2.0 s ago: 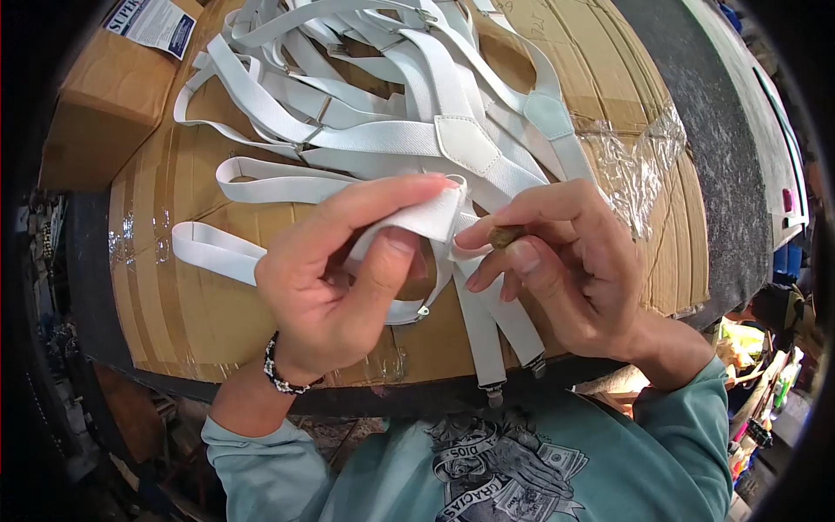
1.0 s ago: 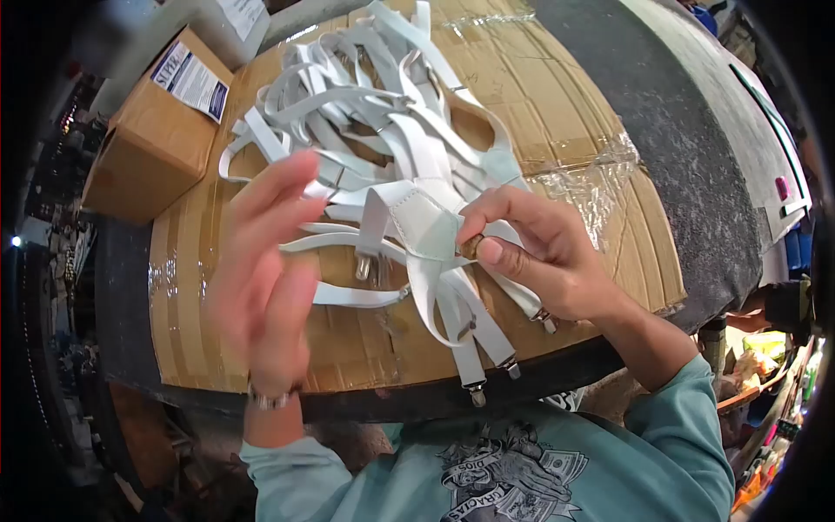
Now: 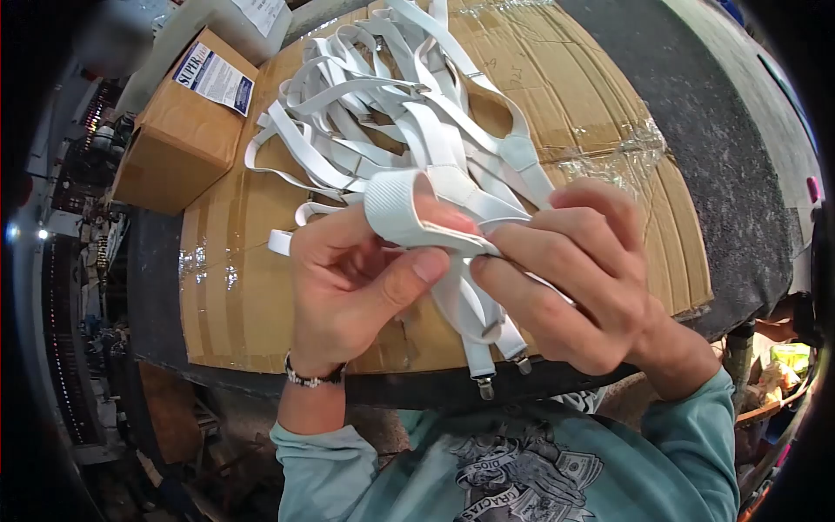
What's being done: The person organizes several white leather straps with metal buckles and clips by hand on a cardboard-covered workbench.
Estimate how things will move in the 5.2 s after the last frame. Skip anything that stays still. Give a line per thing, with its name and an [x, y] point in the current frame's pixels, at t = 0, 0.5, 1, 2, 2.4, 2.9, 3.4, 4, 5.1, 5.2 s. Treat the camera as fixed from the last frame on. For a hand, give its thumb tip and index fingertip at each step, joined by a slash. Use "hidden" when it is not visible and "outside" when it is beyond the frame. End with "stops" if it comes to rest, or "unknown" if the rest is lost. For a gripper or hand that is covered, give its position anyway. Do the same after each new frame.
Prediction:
white Y-shaped suspenders: [437, 235] [421, 273] [458, 275] [448, 265] [447, 274] [445, 276] [445, 273] [445, 274] [441, 271] [437, 280]
left hand: [431, 264]/[446, 205] [431, 293]/[445, 260] [456, 290]/[475, 269] [425, 250]/[462, 252] [442, 220]/[472, 265] [446, 219]/[467, 277] [448, 219]/[472, 265] [451, 218]/[474, 265] [441, 213]/[466, 264] [442, 213]/[468, 262]
right hand: [509, 293]/[495, 263] [489, 308]/[479, 280] [509, 250]/[497, 216] [500, 257]/[483, 225] [480, 271]/[463, 241] [471, 268]/[460, 254] [473, 261]/[466, 257] [468, 267]/[457, 253] [465, 265]/[452, 252] [461, 269]/[447, 257]

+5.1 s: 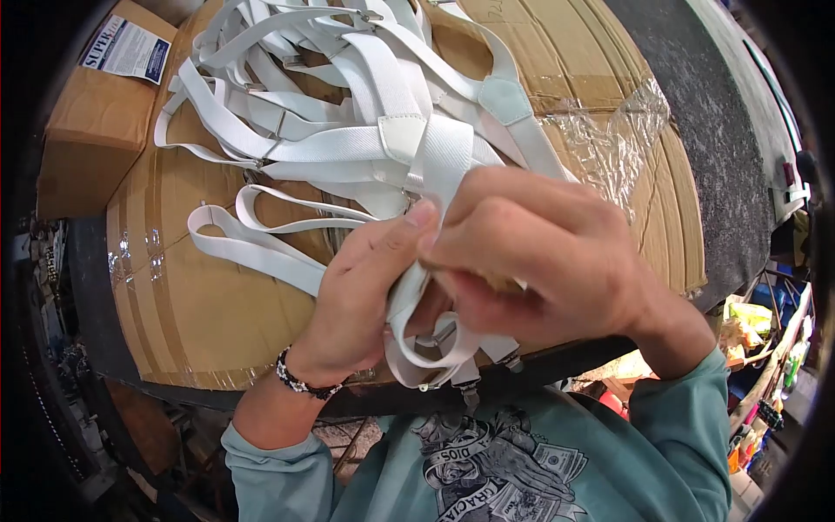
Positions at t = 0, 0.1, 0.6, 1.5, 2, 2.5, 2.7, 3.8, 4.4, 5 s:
white Y-shaped suspenders: [410, 284] [403, 298] [417, 275] [395, 297] [401, 309] [405, 327] [407, 327] [396, 349] [387, 304] [390, 321]
small brown rubber lump: hidden hidden [443, 229] [512, 220] [514, 216] [519, 223] [521, 226] hidden hidden hidden
left hand: [403, 195]/[445, 271] [404, 193]/[446, 266] [411, 199]/[464, 265] [391, 209]/[401, 319] [399, 220]/[431, 313] [406, 246]/[440, 326] [409, 249]/[440, 328] [400, 240]/[406, 218] [408, 243]/[402, 199] [390, 224]/[409, 199]
right hand: [446, 277]/[432, 270] [441, 284]/[424, 279] [463, 243]/[450, 234] [515, 238]/[505, 191] [521, 239]/[508, 183] [515, 253]/[511, 187] [517, 256]/[514, 190] [458, 321]/[460, 294] [454, 276]/[470, 240] [451, 289]/[468, 260]

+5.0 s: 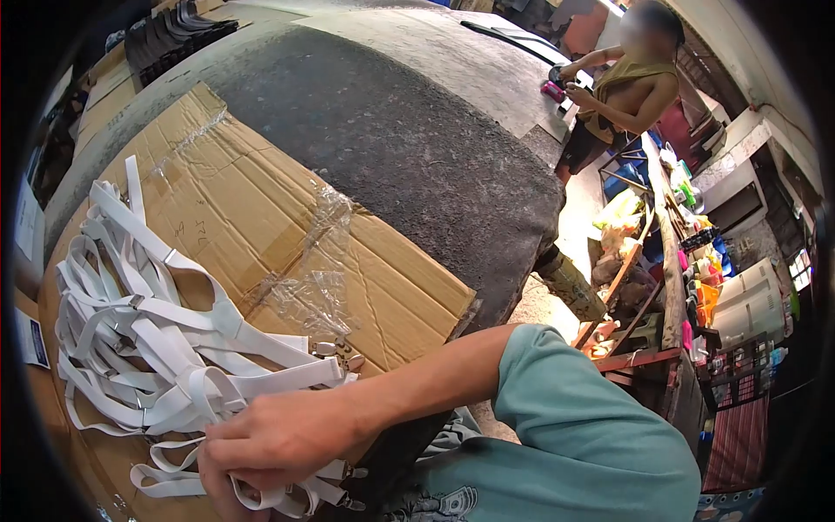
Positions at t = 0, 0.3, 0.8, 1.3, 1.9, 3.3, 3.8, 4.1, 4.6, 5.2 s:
white Y-shaped suspenders: [258, 496] [257, 490] [254, 487] [212, 448] [206, 435] [226, 455] [240, 460] [236, 459] [245, 456] [242, 453]
small brown rubber lump: hidden hidden hidden [220, 334] [243, 437] hidden [235, 437] [239, 423] [242, 465] [236, 453]
left hand: [215, 446]/[220, 424] [220, 443]/[224, 421] [238, 452]/[225, 427] [175, 426]/[208, 422] [171, 420]/[188, 393] [203, 456]/[229, 436] [206, 423]/[242, 452] [199, 419]/[235, 455] [206, 421]/[248, 438] [207, 419]/[246, 435]
right hand: [244, 469]/[238, 453] [244, 470]/[234, 449] [249, 467]/[238, 446] [226, 340]/[215, 326] [253, 443]/[225, 435] [260, 461]/[240, 459] [248, 441]/[218, 433] [251, 431]/[226, 415] [253, 459]/[228, 456] [246, 447]/[228, 453]

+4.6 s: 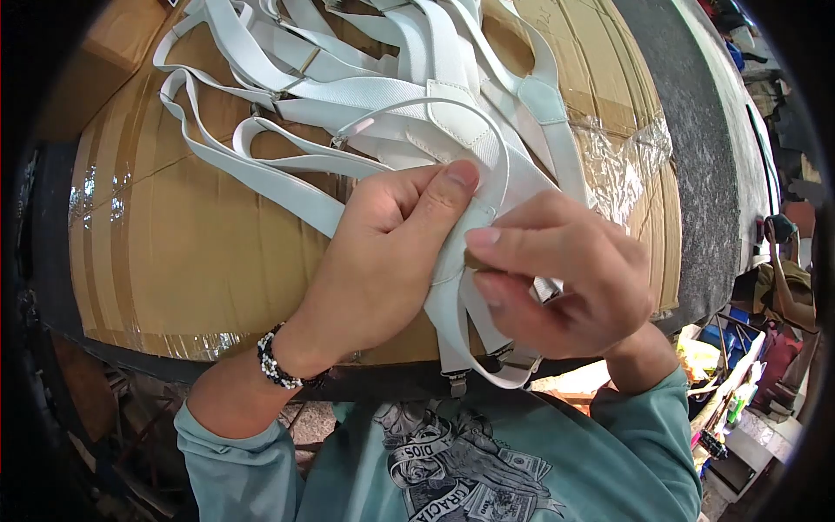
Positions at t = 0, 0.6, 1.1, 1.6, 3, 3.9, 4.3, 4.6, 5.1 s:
white Y-shaped suspenders: [457, 245] [447, 237] [447, 230] [447, 226] [424, 221] [415, 212] [421, 221] [438, 229] [458, 245]
small brown rubber lump: [475, 260] [474, 234] [473, 215] hidden [542, 219] [543, 225] [543, 227] [529, 224] [503, 221]
left hand: [464, 157]/[481, 228] [453, 156]/[477, 222] [459, 160]/[478, 215] [453, 153]/[486, 215] [445, 143]/[424, 225] [434, 136]/[418, 222] [441, 138]/[428, 221] [450, 142]/[442, 228] [475, 163]/[491, 221]
right hand: [489, 264]/[486, 233] [486, 239]/[475, 226] [497, 221]/[485, 205] [499, 217]/[484, 204] [570, 189]/[533, 166] [504, 281]/[516, 264] [530, 258]/[535, 216] [530, 246]/[526, 198] [513, 236]/[510, 204]

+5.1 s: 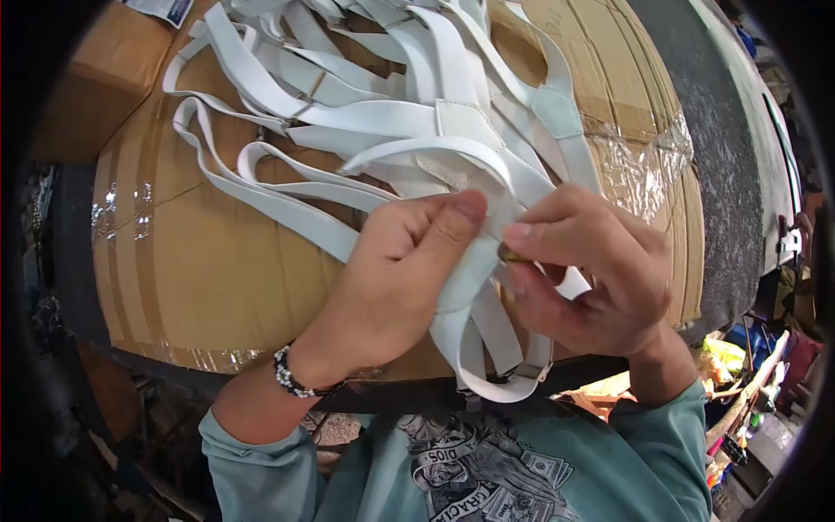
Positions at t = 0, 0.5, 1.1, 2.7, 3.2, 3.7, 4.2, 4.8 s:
white Y-shaped suspenders: [470, 274] [489, 250] [572, 359] hidden outside [460, 165] [538, 197] [517, 207]
left hand: [484, 192]/[504, 247] [482, 223]/[503, 252] [543, 394]/[567, 326] unknown
right hand: [524, 264]/[519, 236] [582, 168]/[570, 185] [643, 402]/[651, 365] unknown

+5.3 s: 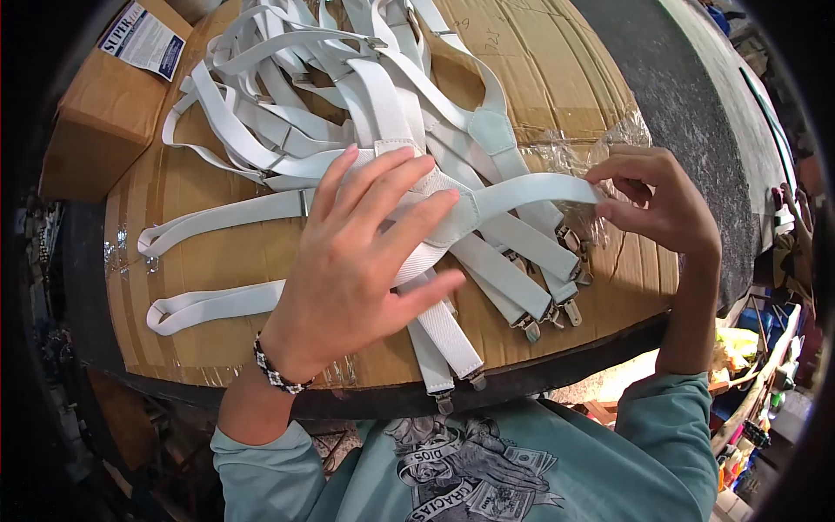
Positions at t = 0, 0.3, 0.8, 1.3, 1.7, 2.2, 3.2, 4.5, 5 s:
white Y-shaped suspenders: [454, 215] [423, 222] [460, 255] [466, 254] [457, 255] [385, 304] [433, 270] [483, 267] [393, 303]
pile of white suspenders: [346, 91] [346, 91] [346, 91] [346, 91] [346, 91] [346, 91] [347, 65] [403, 2] [403, 2]
left hand: [434, 269]/[449, 202] [397, 236]/[406, 210] [417, 267]/[440, 239] [418, 266]/[450, 239] [418, 251]/[439, 238] [394, 305]/[391, 284] [258, 147]/[221, 127] [245, 173]/[223, 114] [205, 252]/[187, 213]
right hand: [603, 205]/[598, 185] [638, 183]/[638, 198] [580, 263]/[572, 218] [624, 267]/[616, 254] [636, 283]/[629, 289] [648, 279]/[641, 268] [605, 295]/[602, 284] [620, 291]/[638, 283] [582, 312]/[590, 267]

